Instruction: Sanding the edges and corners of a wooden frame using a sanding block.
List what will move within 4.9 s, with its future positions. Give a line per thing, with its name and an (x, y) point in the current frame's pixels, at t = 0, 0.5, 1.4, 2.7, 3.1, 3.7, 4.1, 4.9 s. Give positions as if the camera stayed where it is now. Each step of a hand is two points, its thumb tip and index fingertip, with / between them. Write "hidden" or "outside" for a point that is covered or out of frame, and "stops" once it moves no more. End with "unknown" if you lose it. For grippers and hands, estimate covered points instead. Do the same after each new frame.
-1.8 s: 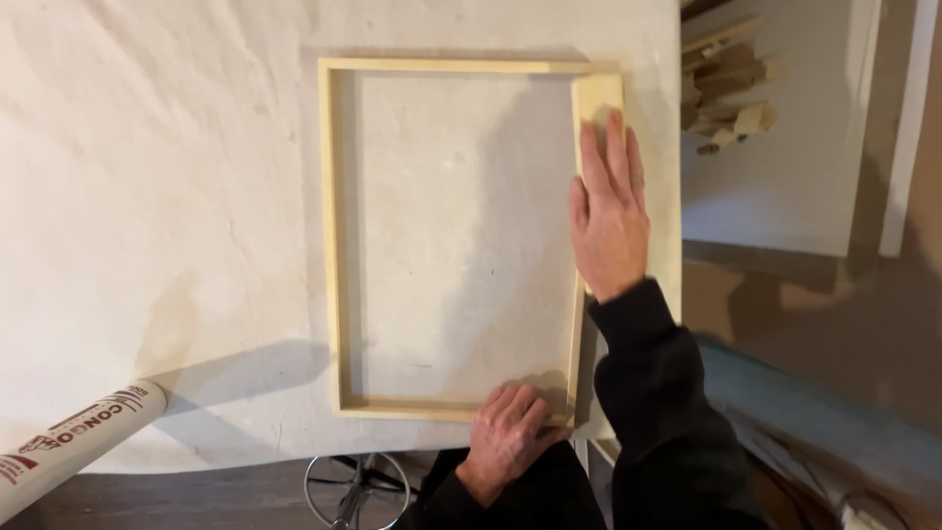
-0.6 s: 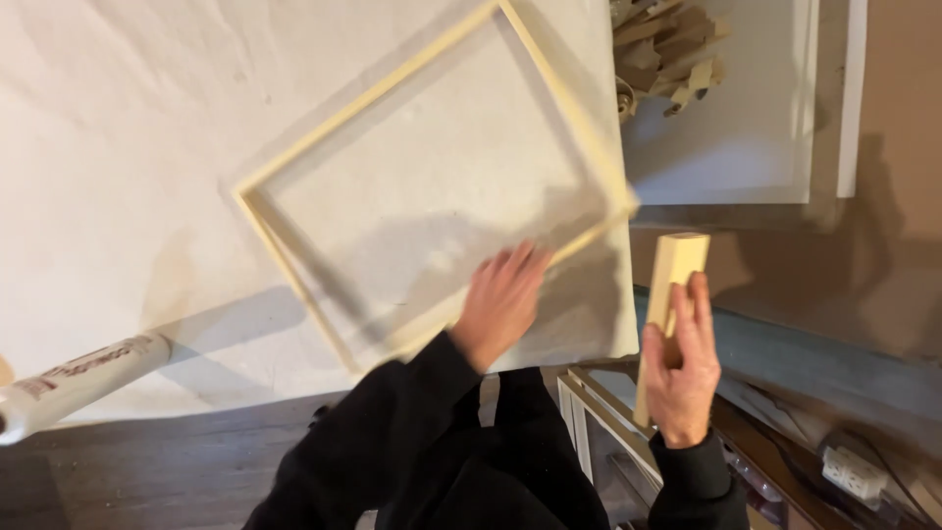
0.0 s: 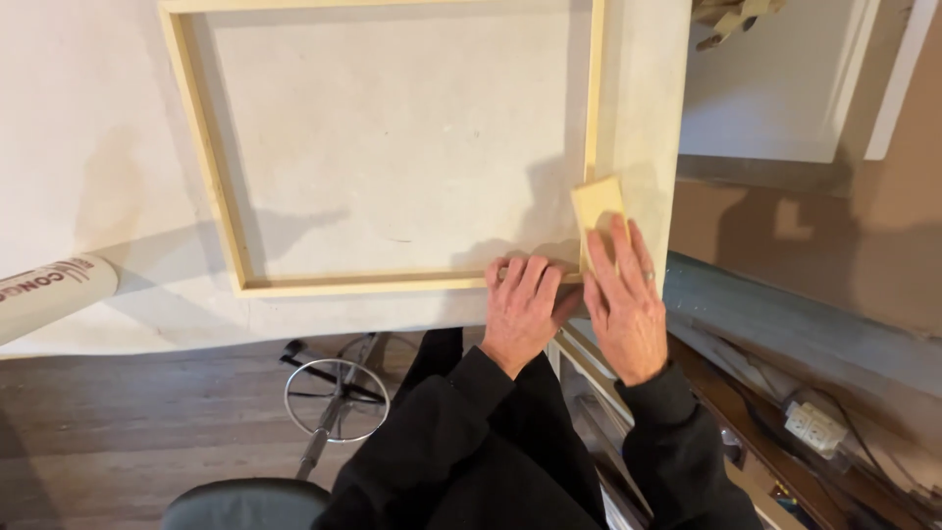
yellow sanding block: (608, 250) (609, 253) (609, 264) (612, 242) (610, 172) (608, 274) (610, 234) (612, 164)
right hand: (588, 273)/(593, 229) (595, 260)/(594, 210) (594, 275)/(593, 231) (605, 256)/(599, 213) (601, 205)/(596, 158) (595, 278)/(590, 238) (594, 242)/(597, 197) (590, 189)/(595, 139)

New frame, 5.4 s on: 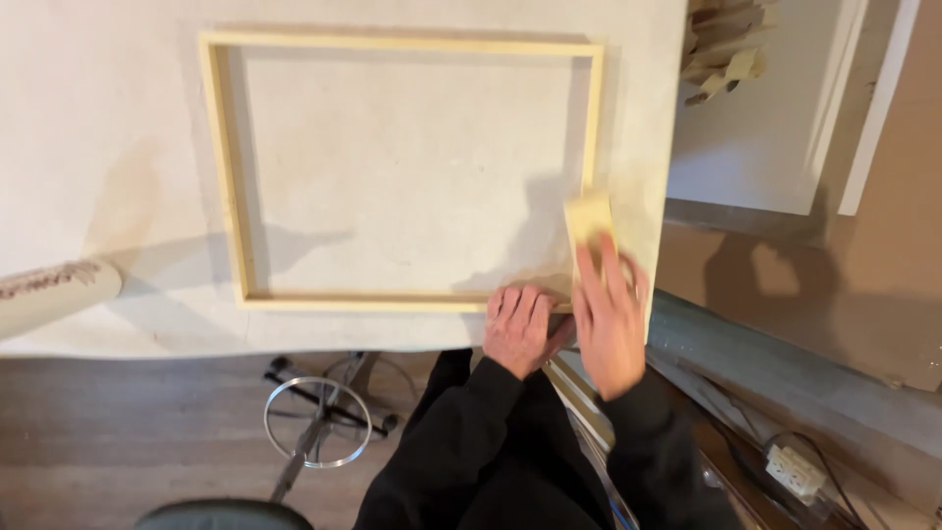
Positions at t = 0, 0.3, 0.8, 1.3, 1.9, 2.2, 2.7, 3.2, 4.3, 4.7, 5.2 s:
yellow sanding block: (598, 265) (617, 124) (614, 124) (609, 142) (597, 272) (609, 121) (608, 122) (604, 165) (602, 240) (605, 156) (685, 95)
left hand: (574, 316)/(551, 305) (575, 314)/(551, 305) (574, 314)/(551, 304) (573, 312)/(551, 303) (574, 313)/(550, 304) (575, 313)/(552, 304) (574, 310)/(551, 301) (573, 310)/(554, 300) (571, 309)/(554, 296) (576, 307)/(555, 298) (590, 288)/(556, 246)
right hand: (578, 276)/(583, 236) (592, 183)/(596, 133) (591, 198)/(593, 148) (591, 208)/(590, 158) (581, 281)/(582, 239) (587, 186)/(588, 138) (586, 189)/(586, 141) (589, 206)/(588, 161) (588, 261)/(587, 215) (593, 197)/(590, 153) (655, 148)/(671, 90)

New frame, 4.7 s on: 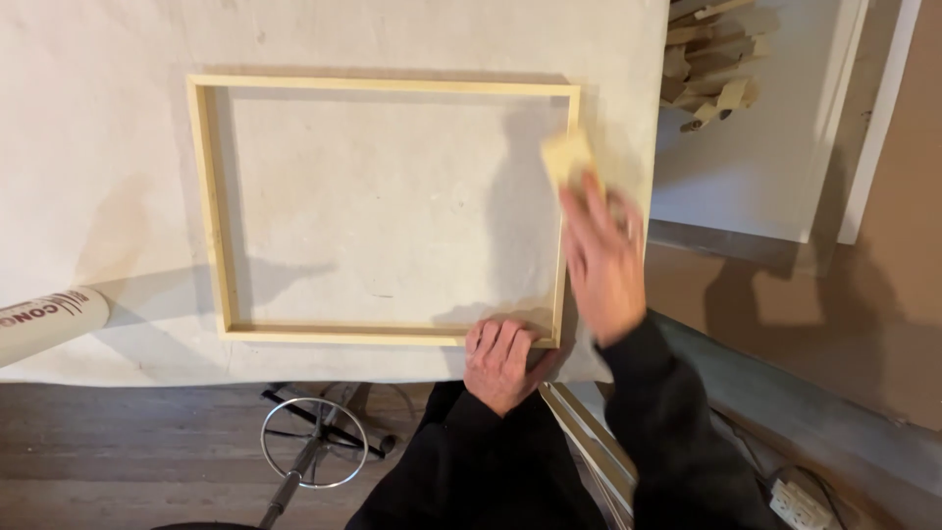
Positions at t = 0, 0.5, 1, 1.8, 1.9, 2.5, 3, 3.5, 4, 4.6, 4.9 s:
rectangular wooden frame: (387, 211) (389, 209) (445, 167) (440, 189) (442, 188) (448, 185) (449, 189) (439, 199) (439, 198) (443, 201) (443, 189)
yellow sanding block: (581, 199) (655, 145) (728, 346) (574, 314) (589, 173) (607, 123) (606, 129) (584, 161) (586, 168) (575, 277) (588, 170)
left hand: (557, 345)/(535, 336) (570, 327)/(536, 284) (565, 311)/(580, 279) (547, 362)/(522, 353) (549, 360)/(522, 356) (552, 364)/(523, 359) (553, 364)/(525, 358) (548, 368)/(522, 361) (551, 362)/(524, 356) stops
right hand: (571, 239)/(566, 196) (627, 194)/(639, 141) (706, 349)/(742, 308) (567, 328)/(558, 287) (582, 233)/(570, 179) (576, 188)/(572, 140) (575, 190)/(571, 140) (568, 229)/(565, 182) (571, 236)/(565, 193) (565, 303)/(558, 259) (576, 235)/(569, 186)

